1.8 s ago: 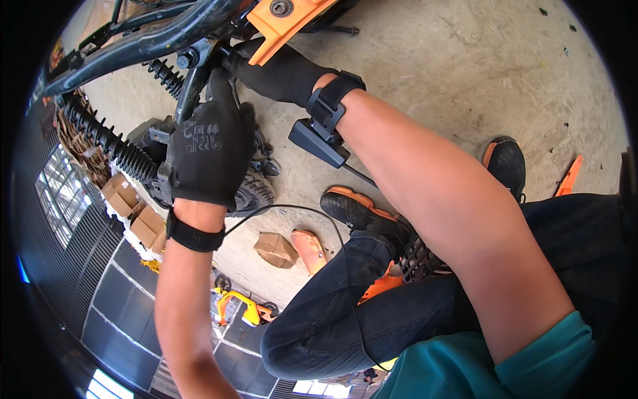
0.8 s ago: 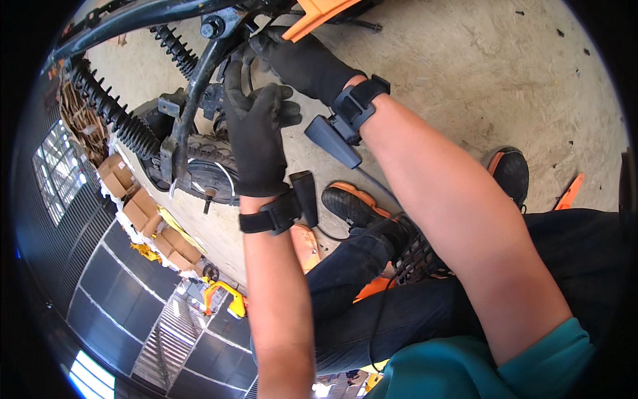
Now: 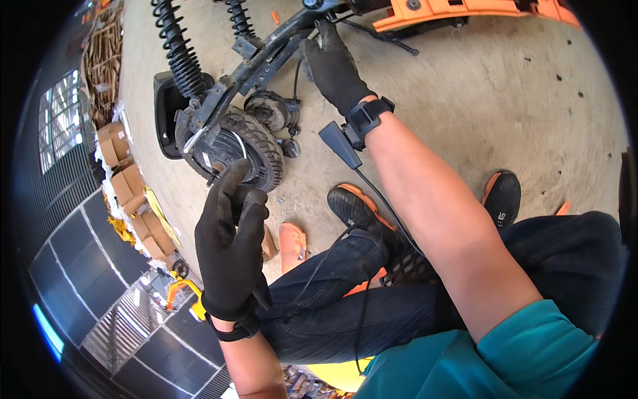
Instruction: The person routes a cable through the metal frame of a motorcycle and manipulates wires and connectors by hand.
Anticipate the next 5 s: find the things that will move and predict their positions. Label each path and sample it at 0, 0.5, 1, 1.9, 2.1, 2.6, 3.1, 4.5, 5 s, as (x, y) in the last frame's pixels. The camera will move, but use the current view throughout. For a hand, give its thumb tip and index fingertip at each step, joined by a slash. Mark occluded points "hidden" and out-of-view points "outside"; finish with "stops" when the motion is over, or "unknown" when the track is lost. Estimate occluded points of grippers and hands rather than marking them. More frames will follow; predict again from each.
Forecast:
black cable with silver metal sheath end: (297, 40) (307, 37) (305, 41) (311, 42) (300, 44) (301, 43) (296, 40) stops
left hand: (256, 197)/(245, 167) (265, 206)/(253, 172) (283, 200)/(265, 168) (201, 156)/(202, 154) (210, 140)/(195, 126) (212, 136)/(207, 130) (199, 136)/(197, 137) (198, 135)/(198, 129) (198, 135)/(196, 130)
right hand: (306, 41)/(314, 23) (308, 41)/(323, 22) (314, 34)/(318, 26) (325, 23)/(322, 27) (324, 24)/(323, 25) (322, 28)/(320, 26) (308, 31)/(309, 28) (305, 36)/(306, 35) (307, 37)/(315, 34)

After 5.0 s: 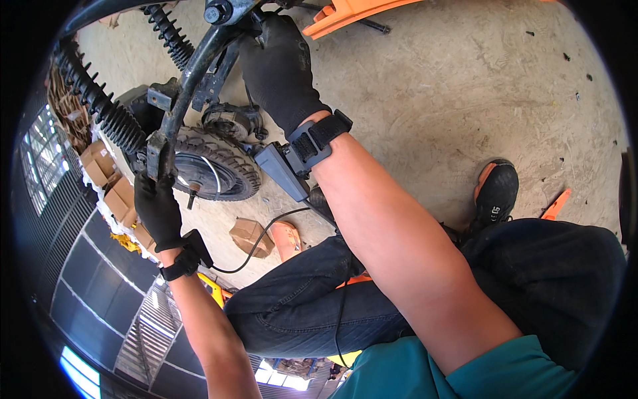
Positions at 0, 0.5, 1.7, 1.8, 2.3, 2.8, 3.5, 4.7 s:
black cable with silver metal sheath end: (233, 46) (230, 44) (250, 22) (250, 21) (252, 25) (254, 21) (253, 19) (239, 37)
left hand: (162, 175)/(160, 169) (139, 193)/(127, 183) (250, 64)/(244, 33) (249, 65)/(243, 29) (246, 65)/(245, 47) (248, 64)/(251, 32) (247, 64)/(248, 40) (277, 87)/(254, 55)
right hand: (241, 45)/(252, 37) (236, 42)/(251, 29) (249, 36)/(256, 29) (250, 37)/(254, 32) (266, 50)/(261, 40) (261, 47)/(257, 42) (259, 39)/(257, 41) (254, 40)/(254, 40)

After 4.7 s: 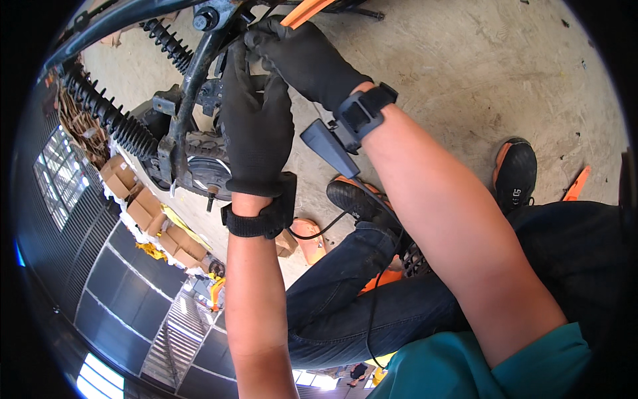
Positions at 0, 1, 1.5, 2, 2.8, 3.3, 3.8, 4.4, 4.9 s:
black cable with silver metal sheath end: (235, 40) (245, 22) (254, 25) (256, 21) (255, 22) (234, 38) (241, 30) (256, 27) (258, 25)
left hand: (277, 82)/(252, 55) (253, 63)/(234, 32) (256, 59)/(238, 31) (257, 60)/(247, 49) (254, 60)/(244, 46) (269, 118)/(247, 74) (248, 89)/(242, 42) (249, 59)/(241, 46) (258, 63)/(252, 53)
right hand: (251, 42)/(252, 42) (256, 33)/(260, 35) (265, 44)/(265, 40) (266, 51)/(261, 43) (259, 48)/(259, 43) (246, 42)/(258, 44) (245, 38)/(252, 44) (268, 58)/(265, 64) (262, 45)/(257, 55)

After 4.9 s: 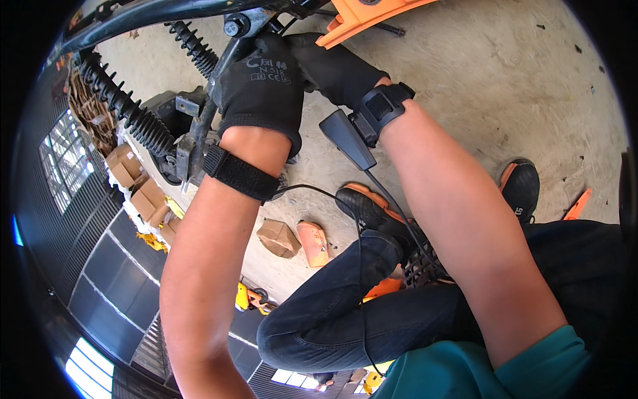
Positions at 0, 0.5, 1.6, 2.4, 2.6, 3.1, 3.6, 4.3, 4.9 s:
left hand: (279, 70)/(274, 60) (282, 67)/(273, 49) (285, 78)/(275, 54) (277, 59)/(273, 46) (266, 68)/(262, 47) (283, 60)/(278, 35) (289, 76)/(281, 41) (294, 83)/(291, 56) (298, 75)/(294, 67)
right hand: (284, 52)/(278, 61) (298, 77)/(292, 62) (289, 74)/(272, 52) (279, 68)/(267, 49) (247, 57)/(234, 44) (283, 38)/(271, 26) (280, 44)/(268, 23) (283, 42)/(268, 34) (274, 49)/(260, 47)

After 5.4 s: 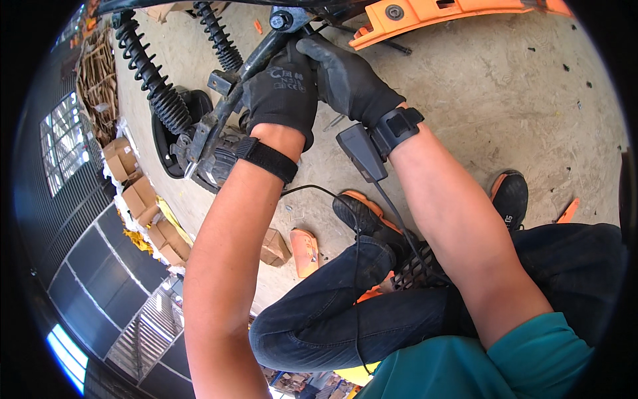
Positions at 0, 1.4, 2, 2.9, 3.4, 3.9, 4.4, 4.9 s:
black cable with silver metal sheath end: (310, 31) (280, 52) (279, 52) (288, 50) (291, 51) (296, 45) (281, 40) (280, 44)
left hand: (297, 73)/(291, 57) (225, 173)/(206, 155) (229, 171)/(217, 155) (303, 93)/(299, 77) (290, 84)/(291, 64) (269, 66)/(266, 37) unknown
right hand: (304, 43)/(286, 43) (285, 56)/(292, 46) (283, 60)/(286, 42) (301, 61)/(299, 37) (290, 55)/(291, 43) (300, 40)/(298, 35) (289, 53)/(289, 52) (294, 62)/(291, 58)

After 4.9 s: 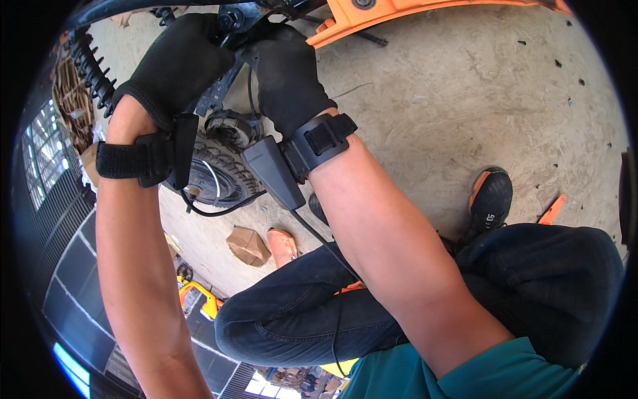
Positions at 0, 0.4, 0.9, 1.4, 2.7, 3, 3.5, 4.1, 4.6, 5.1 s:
black cable with silver metal sheath end: (241, 42) (240, 42) (243, 43) (239, 40) (239, 58) (238, 55) (243, 53) (238, 56) (239, 65) (224, 81)
right hand: (256, 60)/(253, 56) (248, 58)/(246, 51) (245, 53)/(239, 44) (246, 49)/(247, 41) (245, 49)/(250, 37) (246, 44)/(251, 33) (258, 51)/(263, 44) (253, 42)/(256, 48) (295, 28)/(287, 35) (301, 21)/(289, 31)

